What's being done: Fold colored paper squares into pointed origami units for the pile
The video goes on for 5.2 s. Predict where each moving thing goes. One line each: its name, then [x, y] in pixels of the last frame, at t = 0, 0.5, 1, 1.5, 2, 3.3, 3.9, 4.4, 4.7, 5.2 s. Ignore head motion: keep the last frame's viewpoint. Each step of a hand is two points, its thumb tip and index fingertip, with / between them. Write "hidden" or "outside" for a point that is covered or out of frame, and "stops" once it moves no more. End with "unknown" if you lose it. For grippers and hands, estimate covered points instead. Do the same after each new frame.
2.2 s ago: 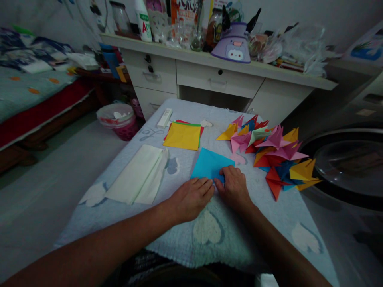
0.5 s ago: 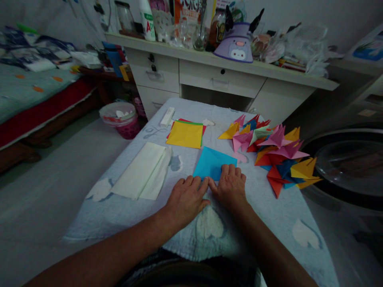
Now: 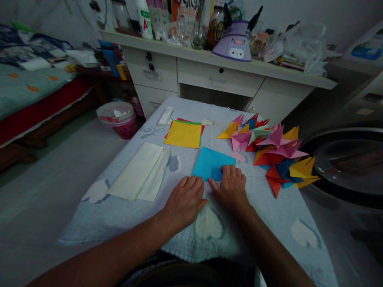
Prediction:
left hand: [206, 200]/[206, 185] [205, 199]/[205, 186] [205, 197]/[208, 182] [205, 198]/[206, 182] [208, 190]/[210, 181] [198, 181]/[204, 179] [197, 176]/[197, 179] [195, 179]/[198, 177] [198, 179]/[198, 181] [199, 178]/[197, 178]
right hand: [210, 178]/[221, 172] [217, 176]/[227, 167] [228, 176]/[237, 163] [235, 177]/[242, 158] [228, 177]/[228, 172] [236, 179]/[230, 174] [229, 184]/[217, 179] [227, 181]/[218, 177] [230, 181]/[219, 178] [222, 177]/[220, 178]

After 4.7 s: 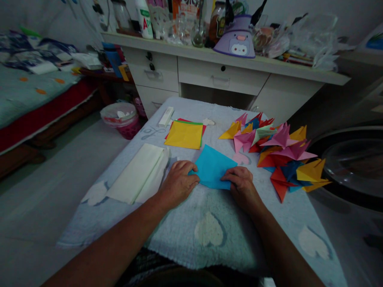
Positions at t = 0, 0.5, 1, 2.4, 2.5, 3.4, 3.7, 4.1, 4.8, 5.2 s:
left hand: [198, 181]/[198, 183] [199, 180]/[197, 180] [197, 179]/[196, 180] [196, 177]/[194, 178] [196, 176]/[194, 178] [216, 207]/[220, 191] [213, 212]/[216, 188] [213, 214]/[216, 187] [214, 214]/[216, 188] [215, 212]/[215, 187]
right hand: [232, 183]/[220, 180] [223, 180]/[222, 180] stops

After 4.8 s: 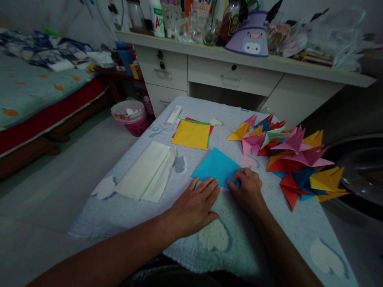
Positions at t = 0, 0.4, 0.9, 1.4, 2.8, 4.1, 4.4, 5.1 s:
left hand: [220, 217]/[222, 190] [220, 215]/[221, 190] [220, 216]/[219, 189] [213, 220]/[213, 187] [197, 178]/[196, 176] [196, 175]/[195, 175] [191, 173]/[195, 174] [190, 173]/[194, 172]
right hand: [229, 180]/[233, 182] [229, 180]/[233, 182] [229, 180]/[233, 182] [229, 180]/[233, 182] [230, 180]/[233, 182] [204, 200]/[201, 182] [201, 202]/[199, 180] [195, 202]/[194, 180]

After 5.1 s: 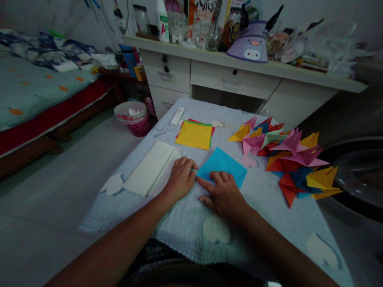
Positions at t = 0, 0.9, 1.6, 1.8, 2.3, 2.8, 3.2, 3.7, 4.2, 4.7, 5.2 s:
blue origami paper: [221, 165] [221, 165] [222, 167] [222, 167] [222, 168] [222, 167] [224, 166] [231, 170] [223, 173] [221, 170] [220, 170]
left hand: [193, 172]/[197, 171] [199, 175]/[198, 170] [197, 175]/[199, 170] [197, 175]/[198, 170] [197, 175]/[199, 170] [205, 176]/[207, 168] [228, 188]/[234, 182] [210, 188]/[217, 189] [203, 185]/[210, 181] [202, 181]/[203, 183] [202, 180]/[203, 182]
right hand: [198, 199]/[197, 178] [204, 197]/[203, 180] [224, 207]/[224, 185] [231, 209]/[230, 188] [244, 201]/[241, 191] [234, 183]/[234, 184] [233, 188]/[233, 187] [243, 190]/[239, 174] [232, 193]/[227, 188] [231, 190]/[226, 187] [230, 181]/[233, 188]

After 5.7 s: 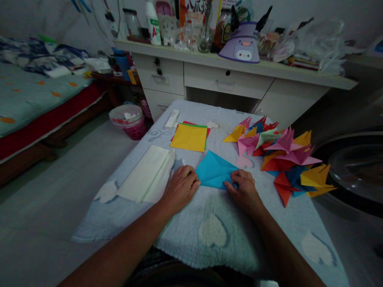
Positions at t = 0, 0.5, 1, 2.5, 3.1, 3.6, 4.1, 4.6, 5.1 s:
left hand: [199, 182]/[198, 184] [200, 182]/[198, 183] [199, 181]/[197, 182] [212, 201]/[216, 189] [212, 201]/[216, 188] [210, 199]/[214, 194] [210, 204]/[214, 192] [210, 205]/[213, 189] [209, 205]/[211, 190]
right hand: [225, 183]/[231, 188] [225, 182]/[230, 186] [227, 180]/[230, 182] [227, 177]/[229, 179] [226, 180]/[222, 178] [221, 190]/[213, 185] [221, 189]/[213, 184] [221, 189]/[213, 184] [216, 196]/[211, 185]

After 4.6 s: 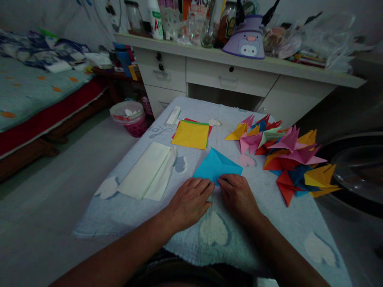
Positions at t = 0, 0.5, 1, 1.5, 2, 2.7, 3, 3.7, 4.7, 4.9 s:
left hand: [211, 203]/[215, 187] [211, 203]/[212, 188] [199, 201]/[197, 184] [199, 197]/[206, 185] [206, 200]/[211, 184] [209, 199]/[211, 186] [214, 194]/[216, 189] [215, 193]/[221, 183] [221, 206]/[222, 184] [221, 205]/[221, 184]
right hand: [223, 188]/[215, 182] [217, 194]/[212, 183] [205, 204]/[205, 183] [202, 204]/[203, 183] [211, 202]/[211, 184] [226, 199]/[226, 187] [236, 184]/[234, 180] [234, 181]/[234, 186] [232, 185]/[223, 181] [229, 192]/[220, 185]

